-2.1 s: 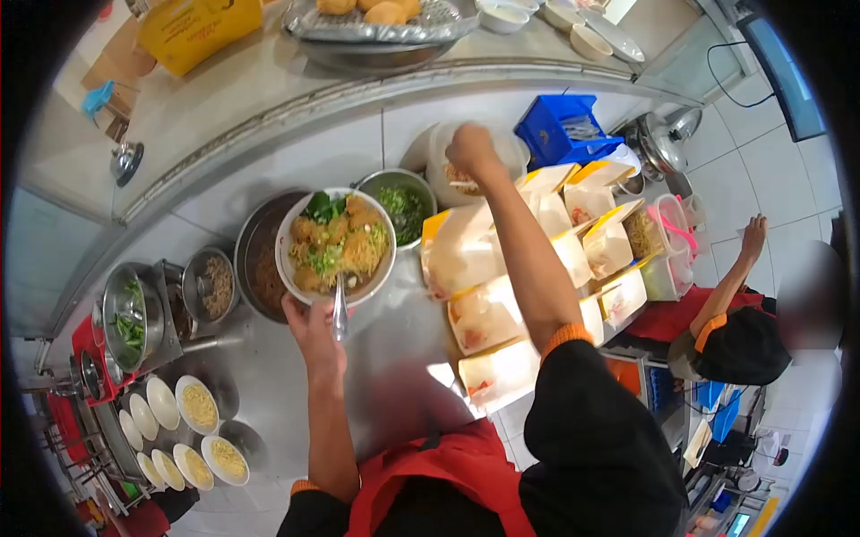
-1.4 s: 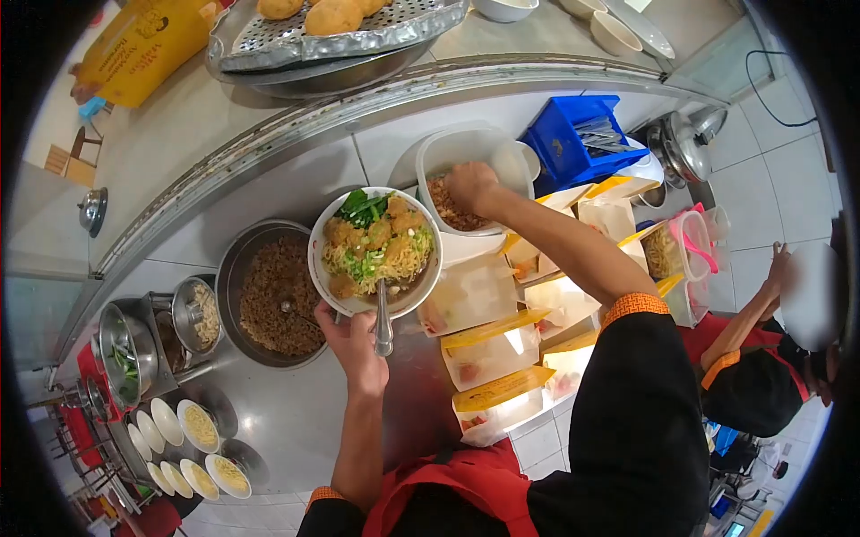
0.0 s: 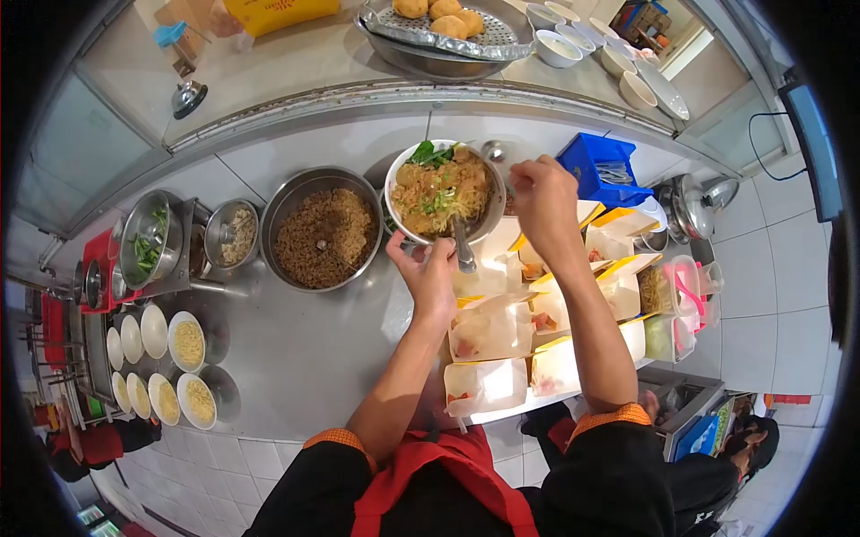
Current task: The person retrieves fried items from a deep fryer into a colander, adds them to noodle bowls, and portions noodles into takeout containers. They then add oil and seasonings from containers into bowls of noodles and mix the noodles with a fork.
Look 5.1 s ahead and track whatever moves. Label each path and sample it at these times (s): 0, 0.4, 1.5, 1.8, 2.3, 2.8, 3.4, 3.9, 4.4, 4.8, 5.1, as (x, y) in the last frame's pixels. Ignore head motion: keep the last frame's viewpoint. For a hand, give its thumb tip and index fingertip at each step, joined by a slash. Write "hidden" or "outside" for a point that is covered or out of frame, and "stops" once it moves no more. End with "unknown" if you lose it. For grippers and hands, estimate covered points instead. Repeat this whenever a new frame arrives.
white bowl of noodles with toppings: (443, 192) (404, 185) (261, 73) (255, 77) hidden hidden hidden hidden hidden hidden hidden
metal fork: hidden hidden hidden hidden hidden hidden hidden hidden (118, 373) (185, 347) (180, 342)
left hand: (448, 241)/(411, 230) (392, 240)/(363, 226) (238, 89)/(246, 91) (220, 93)/(230, 98) (369, 426)/(379, 397) (337, 510)/(337, 502) (281, 490)/(282, 486) (243, 500)/(244, 494) (218, 485)/(217, 479) (214, 481)/(213, 475) (222, 489)/(221, 483)
right hand: (529, 180)/(521, 172) (500, 169)/(508, 173) (756, 181)/(742, 191) (712, 197)/(704, 207) (524, 456)/(532, 445) (405, 507)/(401, 496) (237, 439)/(231, 429) (104, 310)/(104, 321) (122, 386)/(127, 390) (187, 351)/(192, 347) (185, 349)/(184, 346)

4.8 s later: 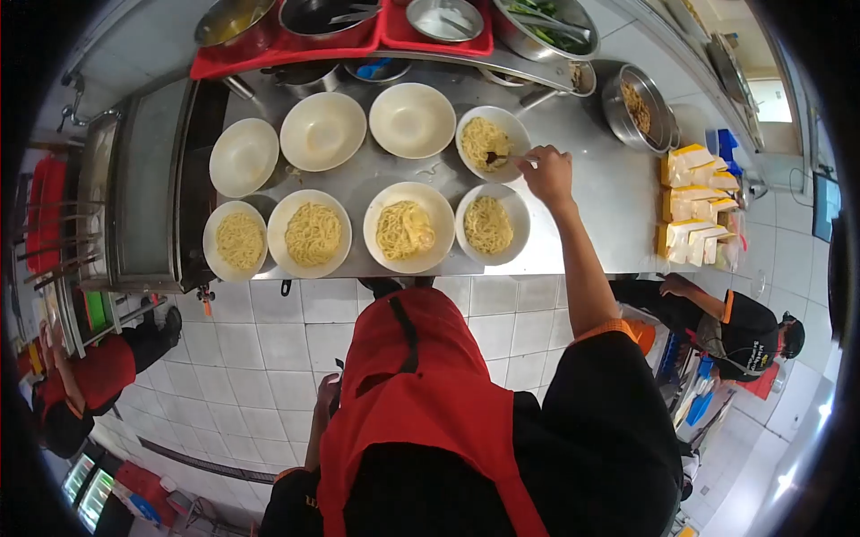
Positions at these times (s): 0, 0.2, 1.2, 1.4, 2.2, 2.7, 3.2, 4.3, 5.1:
metal fork: (509, 157) (542, 146) (518, 145) (557, 135) (528, 131) (506, 148) (520, 143) (533, 146) (543, 137)
left hand: (340, 380)/(334, 372) (351, 388)/(344, 381) (366, 387)/(359, 382) (366, 388)/(360, 384) (371, 386)/(364, 382) (368, 388)/(360, 382) (365, 385)/(360, 380) (361, 384)/(357, 380) unknown
right hand: (525, 161)/(533, 158) (556, 157)/(560, 152) (539, 155)/(537, 149) (572, 149)/(570, 146) (546, 138)/(540, 135) (529, 154)/(525, 150) (533, 153)/(530, 149) (544, 148)/(551, 143) (554, 144)/(551, 139)

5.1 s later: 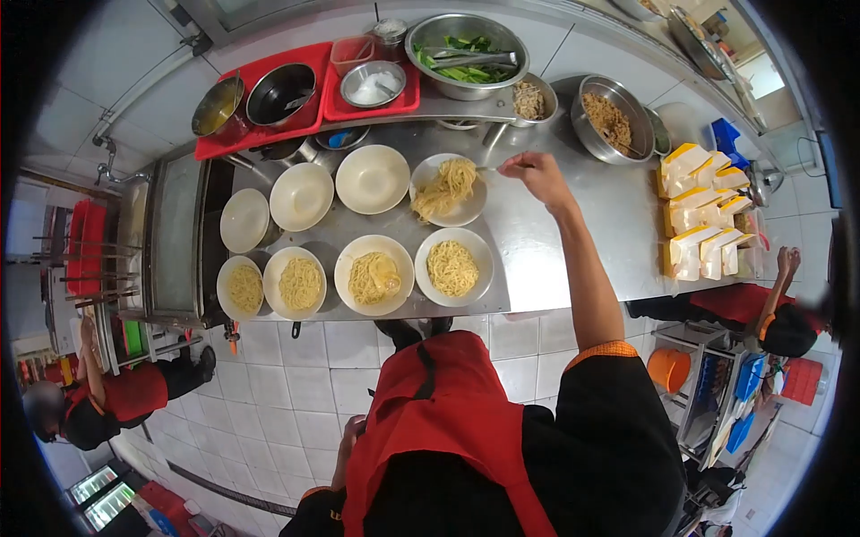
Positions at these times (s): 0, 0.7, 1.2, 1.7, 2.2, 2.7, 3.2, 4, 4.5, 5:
metal fork: (492, 168) (462, 180) (496, 202) (484, 179) (469, 281) (467, 287) (474, 284) (479, 282) (486, 292) (499, 289)
right hand: (504, 173)/(502, 168) (481, 182)/(486, 180) (519, 206)/(523, 205) (496, 185)/(491, 180) (488, 283)/(489, 281) (479, 298)/(483, 294) (490, 298)/(493, 294) (493, 294)/(496, 289) (502, 304)/(504, 304) (508, 303)/(513, 300)

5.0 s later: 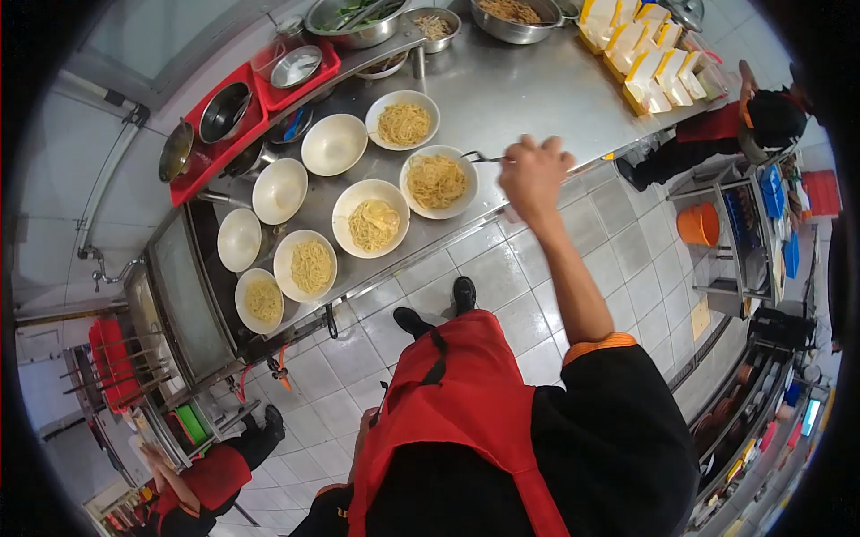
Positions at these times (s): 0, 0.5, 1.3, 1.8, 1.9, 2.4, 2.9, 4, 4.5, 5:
metal fork: (488, 158) (465, 181) (473, 126) (461, 190) (470, 182) (479, 170) (486, 159) (482, 167) stops
portion of yellow noodles: (437, 181) (435, 185) (434, 145) (433, 186) (429, 186) (431, 179) (433, 186) (427, 170) (429, 181) (432, 184)
right hand: (504, 167)/(506, 163) (476, 177)/(478, 172) (493, 136)/(498, 135) (474, 192)/(479, 191) (480, 186)/(483, 185) (497, 174)/(499, 171) (497, 171)/(499, 167) (504, 167)/(510, 165) (492, 178)/(494, 177) (493, 166)/(493, 163)

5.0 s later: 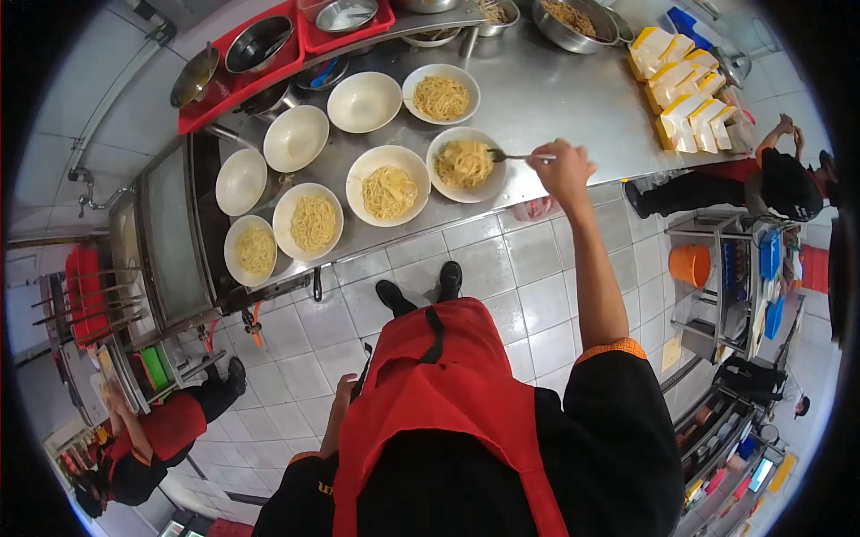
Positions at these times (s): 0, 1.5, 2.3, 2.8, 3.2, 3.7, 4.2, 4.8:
metal fork: (515, 157) (424, 159) (419, 164) (426, 166) (420, 179) (425, 167) (400, 146) (411, 173)
portion of yellow noodles: (464, 162) (408, 179) stops
portion of yellow noodles: (388, 192) (369, 193) (375, 188) (370, 190) (373, 187) (365, 195) (356, 171) (362, 189)
left hand: (353, 378)/(351, 369) (333, 329)/(337, 319) (329, 383)/(331, 377) (331, 384)/(332, 378) (330, 387)/(332, 381) (327, 384)/(331, 379) (333, 382)/(337, 375) (330, 378)/(331, 369)
right hand: (532, 160)/(532, 157) (443, 159)/(449, 157) (439, 162)/(438, 161) (441, 166)/(442, 162) (438, 177)/(443, 172) (441, 169)/(443, 165) (407, 155)/(414, 150) (431, 174)/(433, 173)

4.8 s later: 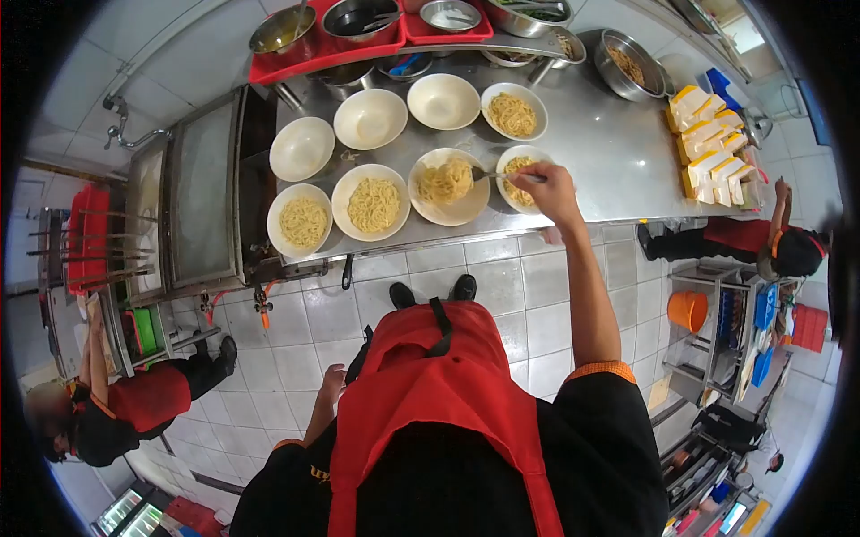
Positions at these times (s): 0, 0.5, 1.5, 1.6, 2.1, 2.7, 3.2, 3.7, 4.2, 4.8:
metal fork: (497, 175) (502, 176) (494, 183) (466, 202) (470, 186) (486, 186) (490, 181) (493, 183) (501, 184) (497, 160)
right hand: (517, 179)/(517, 180) (513, 178)/(516, 176) (509, 188)/(511, 184) (489, 201)/(491, 198) (484, 191)/(488, 188) (498, 190)/(499, 188) (504, 188)/(502, 187) (508, 189)/(510, 184) (521, 187)/(524, 186) (512, 165)/(514, 164)

